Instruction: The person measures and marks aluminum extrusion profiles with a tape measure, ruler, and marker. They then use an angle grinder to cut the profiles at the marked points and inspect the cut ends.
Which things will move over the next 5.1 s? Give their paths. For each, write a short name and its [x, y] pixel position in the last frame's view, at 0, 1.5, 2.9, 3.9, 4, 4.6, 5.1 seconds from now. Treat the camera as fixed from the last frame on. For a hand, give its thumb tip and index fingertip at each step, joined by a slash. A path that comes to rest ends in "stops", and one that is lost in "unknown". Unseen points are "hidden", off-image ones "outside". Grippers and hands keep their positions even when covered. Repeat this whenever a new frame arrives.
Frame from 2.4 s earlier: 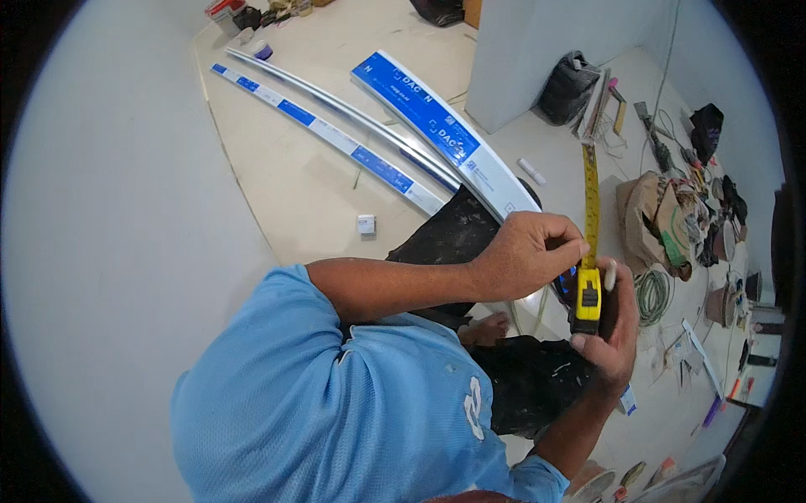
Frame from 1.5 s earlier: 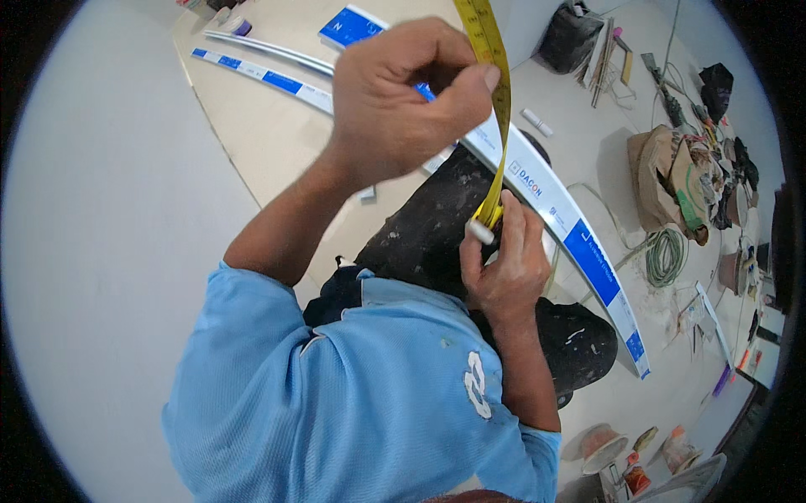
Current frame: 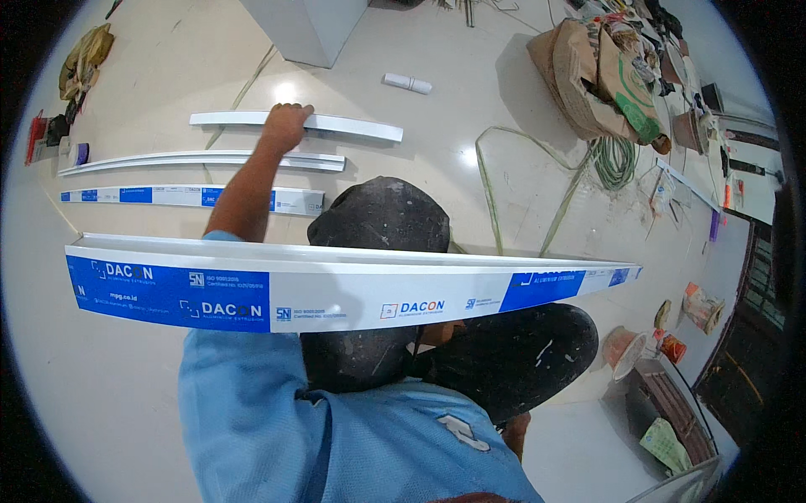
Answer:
black and white marker: hidden hidden [553, 250] [553, 229] stops
short blue and white aluminum profile: [297, 124] outside [380, 143] [337, 203] [335, 202] [329, 212] [329, 214]
right hand: [516, 399]/[507, 403] [433, 350]/[435, 346] [517, 272]/[546, 236] [523, 267]/[554, 218] [523, 266]/[553, 216] [520, 268]/[549, 218] [517, 270]/[549, 221]

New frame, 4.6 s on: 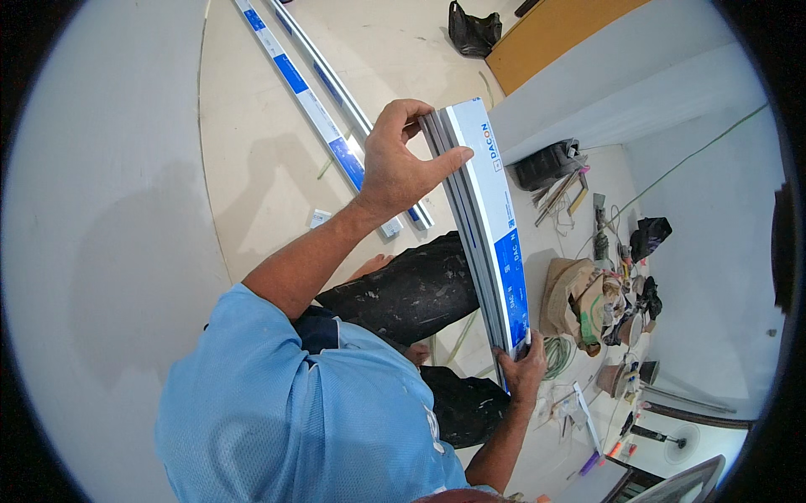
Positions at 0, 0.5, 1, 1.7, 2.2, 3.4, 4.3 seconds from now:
black and white marker: [528, 337] [526, 337] [522, 337] [514, 331] [508, 326] [503, 322] [496, 303]
short blue and white aluminum profile: [491, 234] [491, 235] [491, 238] [485, 233] [476, 225] [473, 219] [485, 269]
left hand: [463, 157]/[432, 113] [458, 157]/[433, 116] [464, 160]/[437, 119] [419, 120]/[425, 106] [392, 97]/[398, 95] [387, 88]/[396, 79] [464, 303]/[505, 278]
right hand: [496, 349]/[528, 330] [495, 349]/[528, 332] [495, 349]/[527, 333] [494, 345]/[523, 328] [492, 342]/[518, 324] [491, 341]/[515, 325] [488, 330]/[508, 315]

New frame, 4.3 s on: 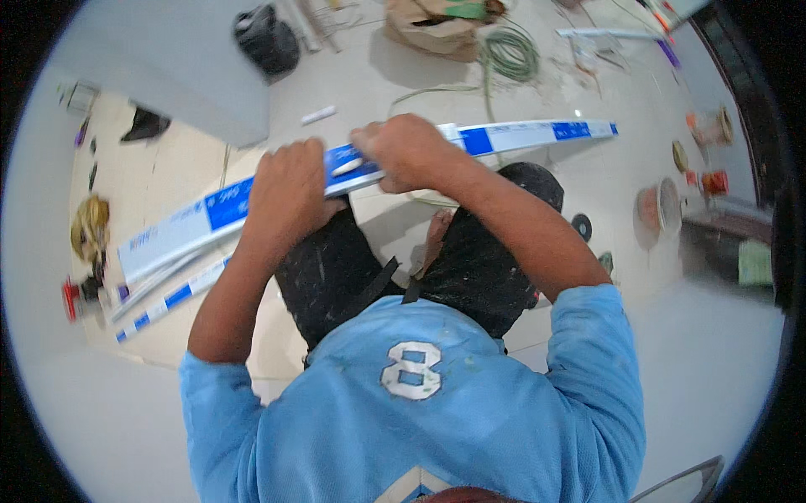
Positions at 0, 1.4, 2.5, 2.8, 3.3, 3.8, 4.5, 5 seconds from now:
black and white marker: [350, 165] [466, 161] [531, 184] [530, 140] [613, 266] [527, 347] hidden hidden
long blue and white aluminum profile: [466, 141] [462, 144] [448, 152] [440, 166] [440, 166] [440, 166] [440, 166] [434, 153]
short blue and white aluminum profile: [296, 186] [282, 198] [299, 180] [284, 136] [328, 116] [330, 142] [354, 134] [354, 134]
steel try square ruler: [567, 296] [567, 296] [567, 296] [567, 296] [567, 296] [567, 296] [579, 288] [601, 304]
left hand: [336, 211]/[313, 157] [283, 231]/[267, 182] [304, 223]/[273, 178] [299, 172]/[264, 130] [342, 132]/[324, 113] [340, 154]/[327, 137] [409, 125]/[380, 142] [385, 188]/[387, 145]
right hand: [386, 176]/[371, 148] [467, 156]/[451, 151] [522, 185]/[520, 167] [524, 142]/[523, 122] [632, 237]/[632, 234] [527, 322]/[534, 323] [545, 306]/[541, 304] [589, 304]/[585, 315]

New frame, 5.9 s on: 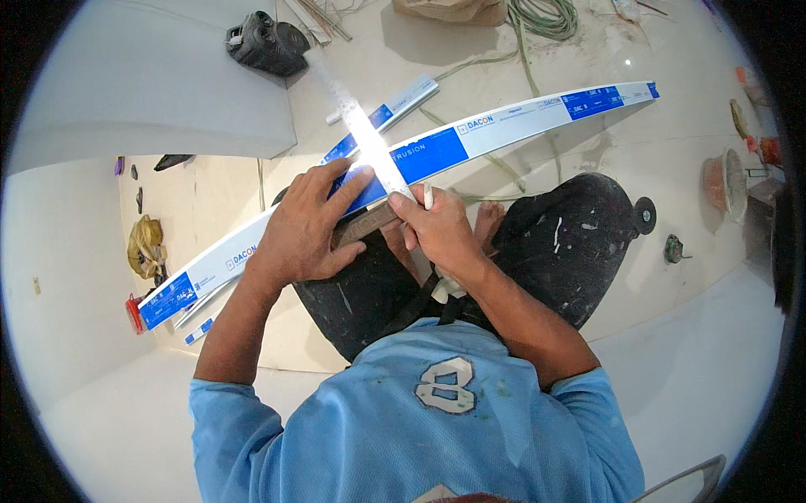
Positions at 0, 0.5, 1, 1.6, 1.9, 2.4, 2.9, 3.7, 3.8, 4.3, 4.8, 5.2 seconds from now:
black and white marker: [429, 204] [427, 212] [427, 210] [441, 174] [440, 171] [447, 182] [473, 218] [434, 196] [441, 198] [438, 208] [440, 197] [530, 152]
long blue and white aluminum profile: [409, 161] [406, 165] [405, 166] [407, 166] [406, 169] [405, 166] [405, 167] [408, 166] [409, 166] [416, 173] [418, 168] [426, 168]
steel try square ruler: [375, 151] [374, 135] [373, 125] [363, 118] [363, 118] [365, 119] [366, 121] [366, 106] [377, 108] [378, 125] [386, 136] [388, 146]
left hand: [356, 242]/[368, 169] [339, 240]/[382, 191] [340, 240]/[382, 192] [348, 242]/[386, 190] [351, 242]/[386, 191] [347, 243]/[387, 190] [353, 235]/[382, 189] [348, 223]/[344, 168] [337, 204]/[335, 160] [348, 219]/[355, 178] [360, 234]/[383, 187] [362, 228]/[381, 185]
right hand: [393, 197]/[390, 210] [384, 200]/[378, 214] [398, 195]/[394, 219] [434, 167]/[426, 157] [431, 167]/[425, 158] [437, 176]/[431, 171] [438, 200]/[445, 205] [403, 194]/[406, 212] [406, 195]/[410, 214] [407, 205]/[414, 231] [407, 193]/[408, 219] [554, 109]/[509, 143]

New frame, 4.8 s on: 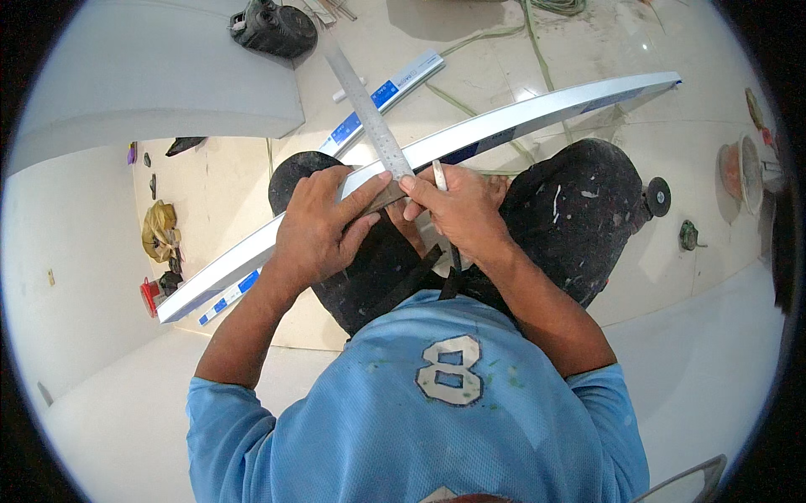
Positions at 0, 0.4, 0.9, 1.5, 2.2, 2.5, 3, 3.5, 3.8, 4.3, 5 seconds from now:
black and white marker: [441, 184] [529, 146] [462, 148] [450, 151] [456, 157] [460, 151] [442, 198] [440, 183] [427, 177] [425, 177] [481, 146]
long blue and white aluminum profile: [419, 153] [428, 153] [424, 156] [419, 158] [418, 163] [418, 159] [425, 167] [419, 137] stops
left hand: [364, 220]/[384, 174] [365, 214]/[382, 172] [365, 215]/[382, 174] [366, 217]/[384, 176] [369, 221]/[385, 179] [368, 222]/[387, 180] [369, 216]/[371, 169] [352, 188]/[344, 147] [344, 197]/[342, 133] [357, 207]/[387, 165] [360, 203]/[384, 160]
right hand: [408, 181]/[410, 204] [556, 102]/[509, 134] [440, 142]/[436, 141] [428, 148]/[430, 149] [422, 155]/[433, 162] [428, 143]/[439, 155] [415, 200]/[419, 224] [409, 185]/[410, 212] [400, 178]/[399, 203] [400, 176]/[399, 205] [465, 126]/[446, 152]

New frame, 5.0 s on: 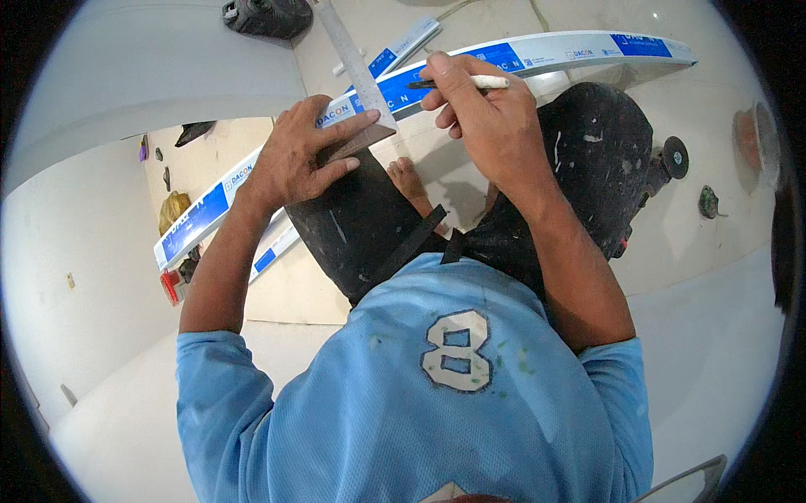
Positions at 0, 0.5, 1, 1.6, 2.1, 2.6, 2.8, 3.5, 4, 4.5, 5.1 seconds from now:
black and white marker: [461, 83] [468, 76] [470, 72] [460, 76] [427, 78] [435, 91] [446, 121] [400, 126] [412, 117] [411, 122] [418, 115]
steel try square ruler: [360, 78] [362, 79] [362, 78] [362, 78] [363, 77] [362, 75] [363, 75] [360, 83] [368, 78] [349, 74] [358, 61]
left hand: [353, 162]/[374, 117] [353, 163]/[367, 113] [352, 165]/[364, 110] [353, 163]/[367, 110] [355, 163]/[372, 114] [355, 162]/[372, 112] [354, 162]/[368, 110] [347, 158]/[360, 106] [337, 114]/[336, 100] [333, 130]/[324, 100] [344, 153]/[370, 108]
right hand: [437, 60]/[428, 95] [438, 60]/[437, 94] [439, 56]/[438, 92] [419, 68]/[418, 83] [392, 75]/[397, 71] [399, 88]/[403, 94] [412, 115]/[414, 119] [374, 125]/[390, 140] [381, 122]/[384, 133] [376, 124]/[378, 142] [388, 110]/[382, 123]

